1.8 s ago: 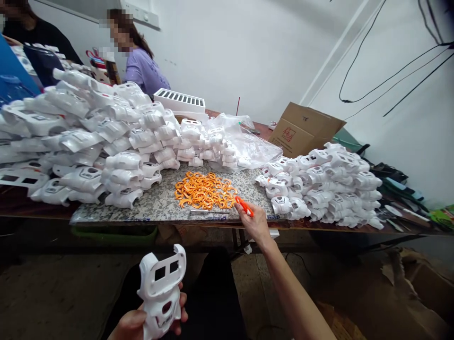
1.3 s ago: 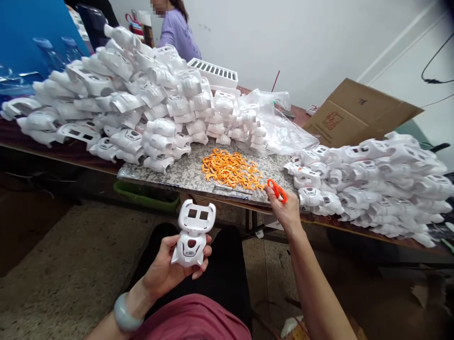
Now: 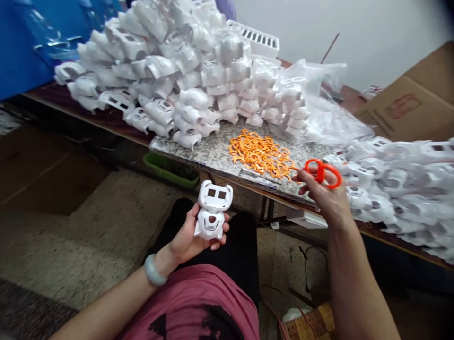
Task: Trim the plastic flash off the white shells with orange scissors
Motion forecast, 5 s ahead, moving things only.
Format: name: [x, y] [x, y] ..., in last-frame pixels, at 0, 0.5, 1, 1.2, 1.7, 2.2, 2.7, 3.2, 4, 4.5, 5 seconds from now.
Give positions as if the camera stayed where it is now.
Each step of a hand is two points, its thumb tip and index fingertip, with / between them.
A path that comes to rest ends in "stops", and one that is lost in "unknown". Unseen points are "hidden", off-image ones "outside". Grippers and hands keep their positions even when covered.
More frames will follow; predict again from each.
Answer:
orange-handled scissors: [321, 176] [270, 217] [235, 243] [237, 245] [233, 243] [240, 245] [230, 244] [232, 239] [236, 246] [240, 242] [237, 257]
white plastic shell: [213, 210] [217, 209] [220, 211] [221, 211] [222, 212] [221, 212] [222, 212] [214, 208] [221, 211] stops
small orange C-shaped clip: [294, 171] [241, 210] hidden hidden hidden [223, 219] hidden hidden [220, 219] [219, 218] [222, 221]
left hand: [200, 202]/[227, 218] [202, 204]/[229, 217] [205, 207]/[229, 211] [206, 208]/[231, 213] [207, 208]/[232, 213] [205, 209]/[232, 216] [207, 210]/[231, 215] [219, 218]/[226, 226] [200, 210]/[235, 226] [204, 211]/[236, 220] [205, 206]/[237, 220]
right hand: [297, 171]/[298, 172] [254, 213]/[251, 200] [233, 230]/[221, 217] [235, 232]/[223, 216] [233, 228]/[224, 215] [236, 231]/[228, 219] [230, 231]/[221, 219] [228, 236]/[218, 216] [235, 232]/[224, 215] [235, 231]/[225, 216] [233, 244]/[222, 223]

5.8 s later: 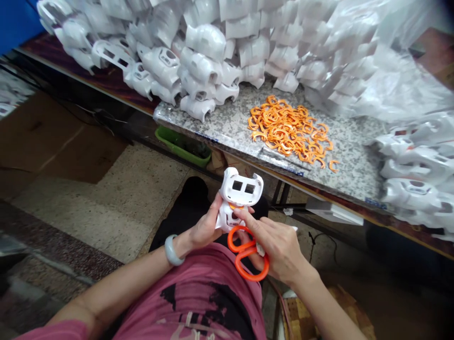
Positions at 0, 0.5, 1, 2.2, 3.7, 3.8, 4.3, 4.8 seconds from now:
orange-handled scissors: [249, 251] [250, 246] [259, 246] [257, 227] [249, 230] [247, 229] [266, 226] [267, 226]
white plastic shell: [238, 198] [237, 198] [241, 199] hidden [243, 211] [240, 210] [232, 198] [231, 192]
small orange C-shaped clip: [236, 207] [235, 204] [238, 206] hidden hidden hidden [231, 200] [231, 194]
right hand: [246, 235]/[238, 211] [245, 235]/[238, 210] [253, 238]/[244, 210] [257, 224]/[252, 216] [261, 234]/[252, 231] [257, 232]/[249, 228] [248, 226]/[248, 214] [241, 224]/[244, 222]

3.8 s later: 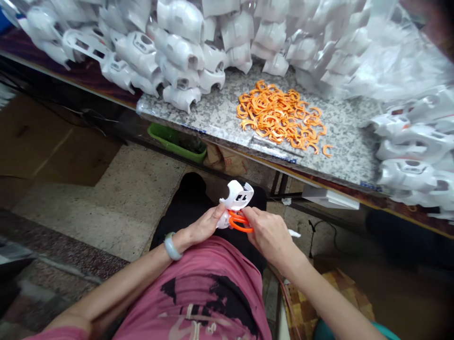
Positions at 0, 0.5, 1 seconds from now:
orange-handled scissors: [242, 221] [260, 217] [260, 216]
white plastic shell: [234, 202] [224, 191] [222, 185]
left hand: [224, 203]/[235, 224] [208, 184]/[239, 194] [208, 181]/[238, 184]
right hand: [252, 223]/[244, 220] [242, 217]/[241, 206] [234, 215]/[238, 213]

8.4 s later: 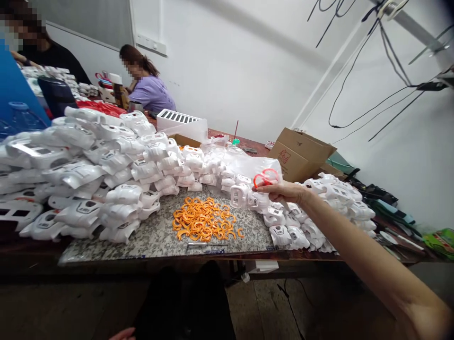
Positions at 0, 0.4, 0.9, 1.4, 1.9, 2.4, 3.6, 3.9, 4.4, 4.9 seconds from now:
orange-handled scissors: [266, 180] [241, 243] [210, 309] [244, 249] [238, 244] hidden [221, 304] [212, 315] [211, 308] [216, 307]
white plastic shell: [258, 199] [204, 254] [159, 312] [122, 339] [154, 332] [188, 310] [190, 312] [188, 314] [186, 315] [188, 310]
right hand: [257, 191]/[255, 192] [232, 252]/[224, 249] [192, 320]/[185, 312] [233, 251]/[234, 250] [231, 247]/[233, 253] unknown

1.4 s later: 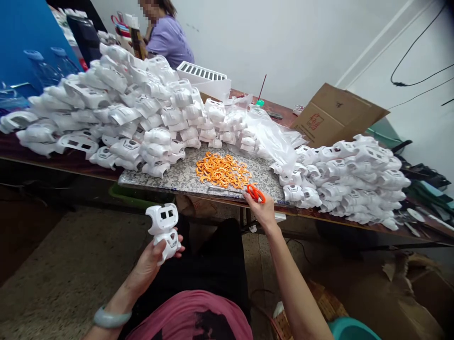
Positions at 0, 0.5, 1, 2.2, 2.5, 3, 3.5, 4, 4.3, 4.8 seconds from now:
orange-handled scissors: [255, 195] [251, 191] hidden [234, 224] [226, 229] [226, 225] [229, 226] [217, 240] [230, 227] [267, 191]
white plastic shell: [165, 230] [184, 233] [207, 227] [209, 230] [207, 231] [206, 232] [207, 229] [208, 228] [206, 232] [205, 231]
left hand: [167, 236]/[176, 231] [189, 244]/[187, 232] [207, 246]/[199, 222] [202, 246]/[197, 225] [204, 243]/[199, 226] [203, 243]/[197, 228] [204, 244]/[197, 226] [209, 237]/[201, 226] [203, 242]/[198, 229] [203, 237]/[208, 237]

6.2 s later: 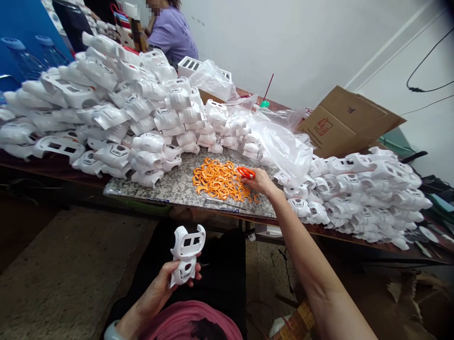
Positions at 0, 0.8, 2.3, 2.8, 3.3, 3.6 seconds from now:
orange-handled scissors: [246, 174] [241, 175] [212, 270] [215, 273] [214, 281] [212, 285]
white plastic shell: [187, 254] [188, 253] [198, 237] stops
left hand: [179, 259]/[198, 256] [182, 258]/[201, 255] [181, 239]/[210, 234] [179, 239]/[210, 237] [179, 238]/[212, 242] [179, 239]/[211, 243]
right hand: [241, 180]/[245, 181] [238, 177]/[236, 177] [209, 255]/[200, 247] [212, 263]/[197, 249] [209, 268]/[194, 252] [206, 276]/[195, 250]

